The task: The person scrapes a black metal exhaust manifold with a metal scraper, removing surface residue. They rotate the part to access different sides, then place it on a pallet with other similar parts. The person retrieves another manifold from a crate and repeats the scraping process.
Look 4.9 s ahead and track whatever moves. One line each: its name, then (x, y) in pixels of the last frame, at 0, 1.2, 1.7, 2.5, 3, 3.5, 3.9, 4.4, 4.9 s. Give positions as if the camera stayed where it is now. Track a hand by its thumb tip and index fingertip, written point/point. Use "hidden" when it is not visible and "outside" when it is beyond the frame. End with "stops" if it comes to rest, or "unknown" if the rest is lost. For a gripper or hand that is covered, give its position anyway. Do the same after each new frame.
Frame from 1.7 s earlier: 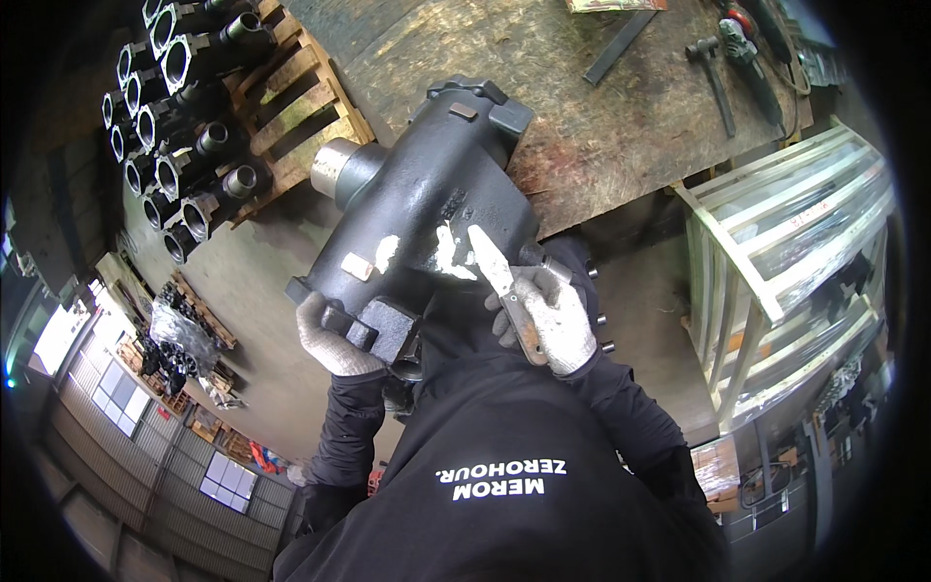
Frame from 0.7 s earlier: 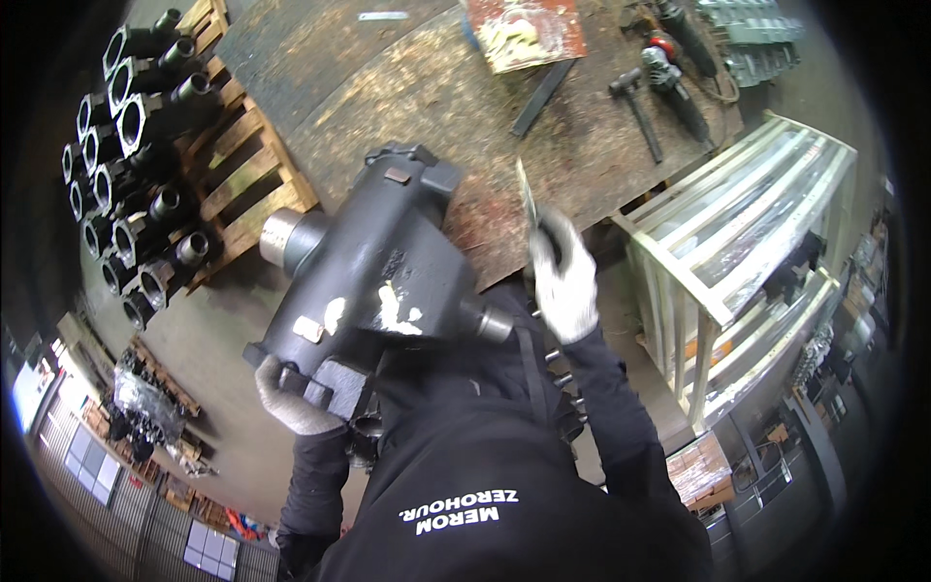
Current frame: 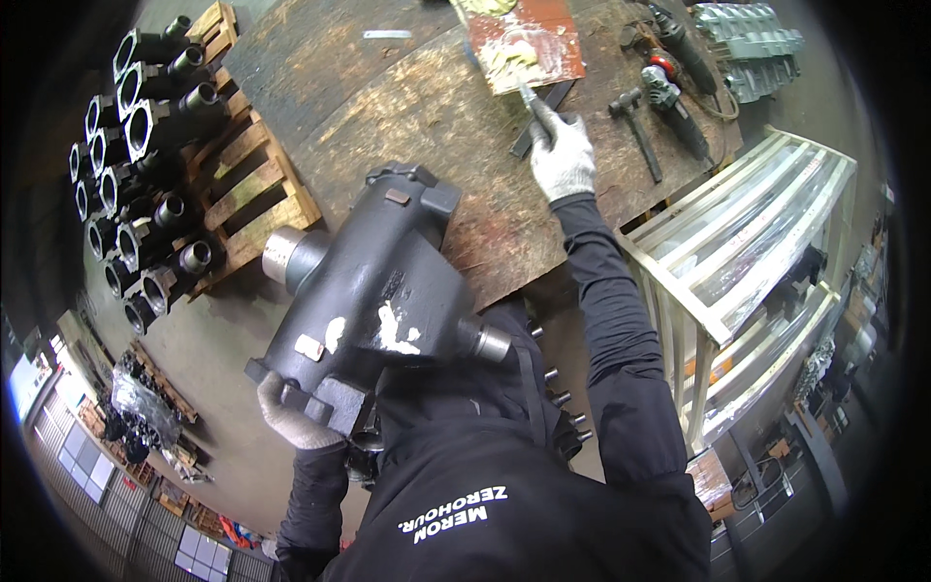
metal scraper: (538, 112) (437, 341) (449, 326) (460, 373) (439, 362) (425, 363) (480, 291) (442, 245) (440, 243)
left hand: (272, 370)/(285, 359) (273, 370)/(288, 368) (271, 366)/(289, 366) (271, 363)/(289, 359) (274, 364)/(291, 360) (274, 364)/(289, 361) (272, 368)/(287, 374) (275, 388)/(291, 387) (285, 391)/(298, 391)
right hand: (535, 126)/(534, 102) (449, 364)/(432, 336) (461, 349)/(447, 323) (476, 398)/(462, 368) (450, 390)/(436, 358) (435, 389)/(419, 354) (495, 317)/(482, 291) (457, 266)/(439, 243) (457, 262)/(437, 241)

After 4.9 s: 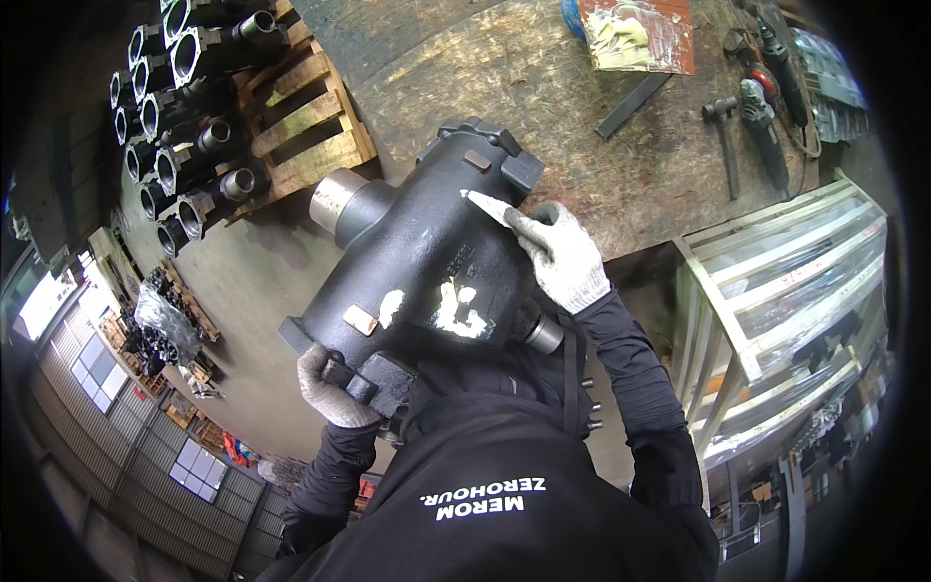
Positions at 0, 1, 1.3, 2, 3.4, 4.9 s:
metal scraper: (511, 217) (618, 99) (527, 183) (501, 208) (512, 220) (500, 240)
left hand: (317, 348)/(331, 349) (311, 338)/(329, 306) (316, 340)/(339, 324) (314, 344)/(331, 342) (317, 345)/(339, 337) (316, 336)/(323, 333)
right hand: (525, 241)/(508, 214) (620, 120)/(620, 93) (547, 211)/(533, 185) (514, 230)/(496, 207) (528, 232)/(503, 215) (508, 268)/(503, 233)

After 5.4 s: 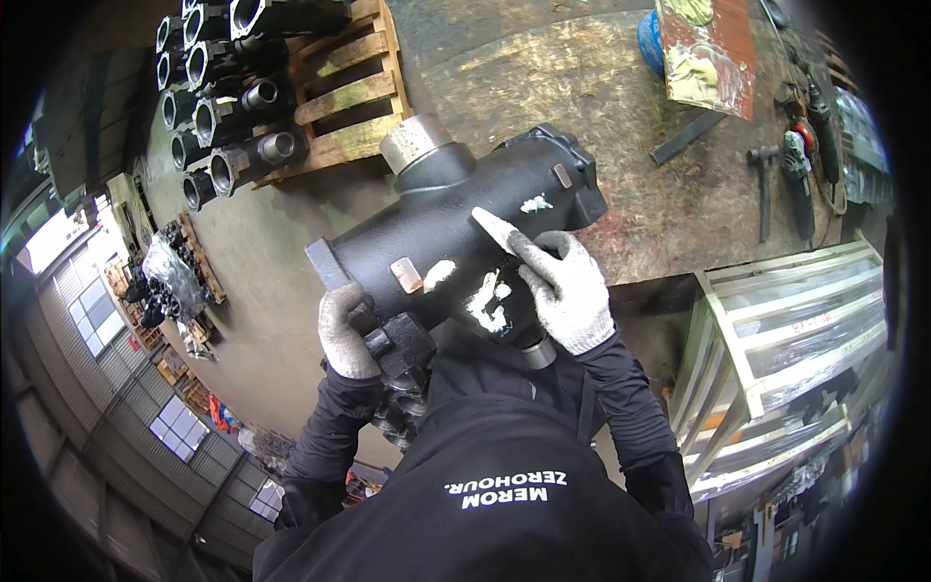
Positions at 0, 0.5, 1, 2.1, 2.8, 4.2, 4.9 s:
metal scraper: (514, 240) (534, 232) (551, 253) (562, 252) (699, 116) (531, 222) (524, 234)
left hand: (346, 287)/(356, 290) (344, 286)/(352, 288) (342, 287)/(352, 288) (329, 277)/(336, 279) stops
right hand: (528, 274)/(516, 239) (541, 267)/(537, 230) (555, 262)/(549, 240) (570, 252)/(563, 240) (692, 133)/(702, 113) (542, 251)/(532, 220) (543, 252)/(529, 228)

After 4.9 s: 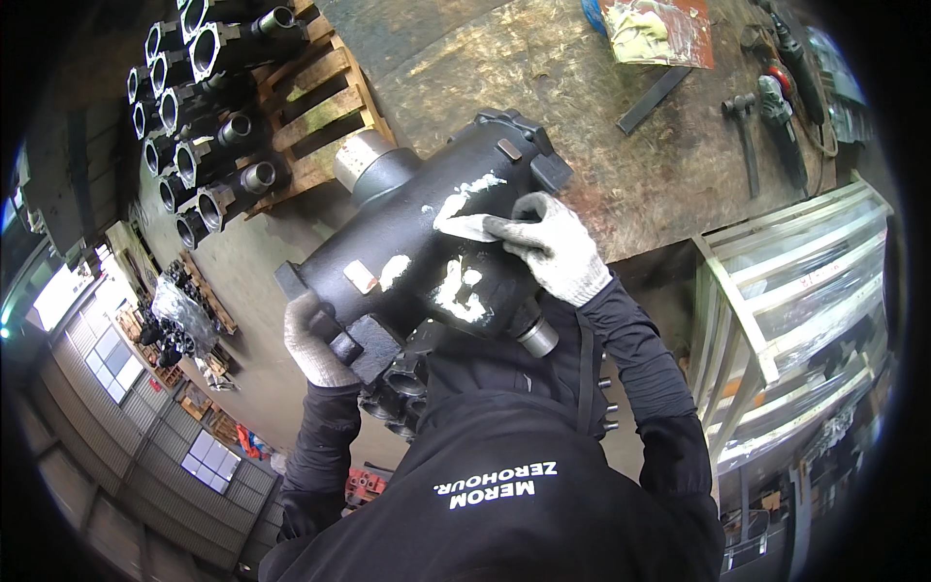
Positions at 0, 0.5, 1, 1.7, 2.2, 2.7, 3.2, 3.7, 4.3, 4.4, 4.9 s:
black metal manifold: (416, 230) (417, 228) (416, 228) (423, 227) (429, 241) (449, 243) (436, 231) (406, 217) (394, 209) (396, 208) (406, 220)
metal scraper: (487, 228) (502, 207) (527, 194) (588, 244) (620, 218) (603, 171) (610, 215) (558, 201) (552, 195) (549, 190) (647, 140)
left hand: (304, 299)/(313, 297) (306, 298)/(313, 300) (307, 294)/(315, 294) (311, 274)/(325, 271) (364, 299)/(365, 280) (351, 284)/(352, 257) (310, 256)/(319, 254) (246, 200)/(269, 226) (245, 177)/(256, 191) (245, 177)/(261, 195) (269, 216)/(268, 213)
right hand: (510, 243)/(490, 222) (525, 227)/(508, 204) (537, 217)/(523, 193) (590, 259)/(594, 236) (595, 228)/(603, 213) (575, 182)/(581, 171) (591, 224)/(593, 221) (539, 210)/(539, 210) (522, 211)/(534, 209) (523, 209)/(540, 207) (639, 158)/(655, 143)

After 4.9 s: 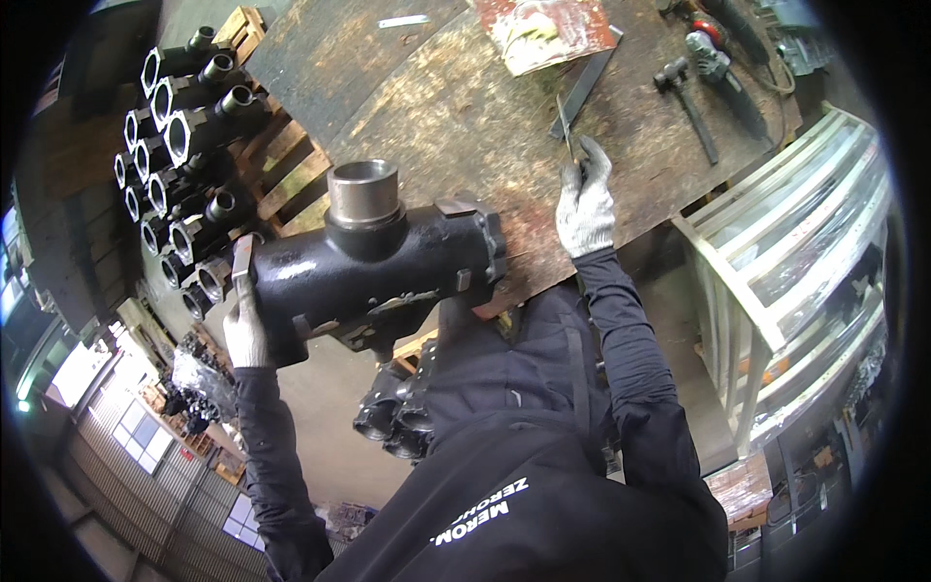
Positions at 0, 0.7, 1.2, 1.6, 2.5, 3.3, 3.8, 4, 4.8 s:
black metal manifold: (371, 271) (372, 277) (376, 285) (374, 287) (378, 291) (373, 290) stops
metal scraper: (569, 143) (571, 87) (511, 194) (478, 249) (449, 272) (466, 259) (464, 258) (483, 252) (477, 260)
left hand: (250, 287)/(250, 283) (242, 292)/(261, 296) (239, 303)/(265, 298) (251, 323)/(258, 322) (262, 321)/(265, 322) (245, 317)/(277, 329) (258, 321)/(267, 315) (253, 320)/(270, 321) (242, 313)/(264, 317)
right hand: (564, 163)/(580, 143) (577, 108)/(577, 88) (528, 214)/(513, 199) (490, 274)/(485, 252) (463, 294)/(455, 268) (473, 284)/(470, 256) (474, 275)/(469, 254) (489, 275)/(479, 251) (490, 282)/(485, 256)

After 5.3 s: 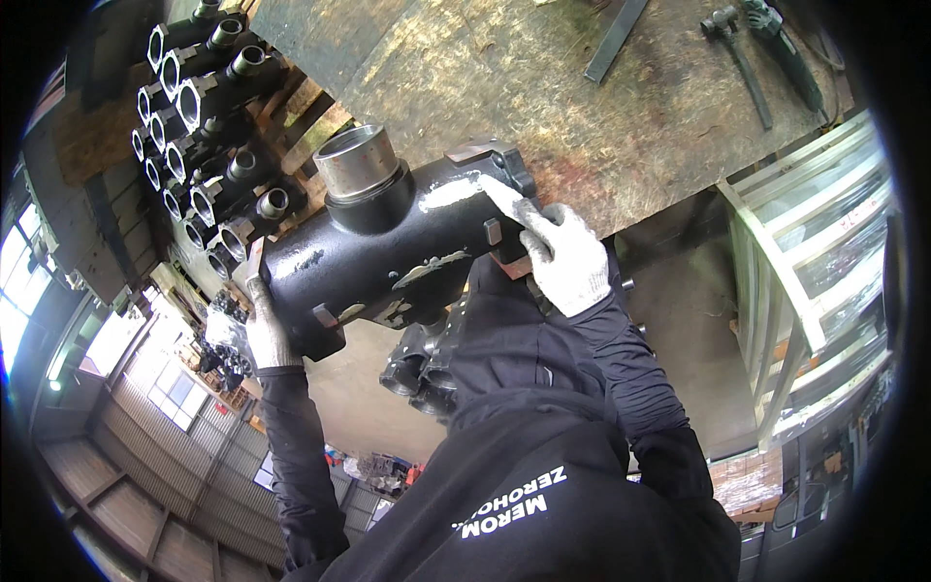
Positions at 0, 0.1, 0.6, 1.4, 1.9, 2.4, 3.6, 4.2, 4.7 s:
black metal manifold: (384, 246) (385, 246) (386, 248) (397, 252) (397, 256) (399, 251) (419, 262) (418, 163) (392, 181)
metal scraper: (518, 208) (508, 214) (518, 214) (523, 214) (500, 198) (583, 159) (634, 232) (676, 232) (634, 81)
left hand: (246, 274)/(272, 281) (251, 275)/(268, 280) (255, 278)/(269, 282) (261, 297)/(288, 296) (264, 311)/(287, 303) (277, 310)/(302, 305) (292, 298)/(311, 295) (279, 166)/(301, 165) (290, 214)/(311, 214)
right hand: (525, 241)/(519, 212) (526, 243)/(516, 214) (536, 243)/(521, 212) (536, 248)/(530, 218) (520, 226)/(506, 196) (563, 185)/(590, 162) (586, 236)/(601, 240) (611, 208)/(632, 225) (547, 119)/(585, 133)

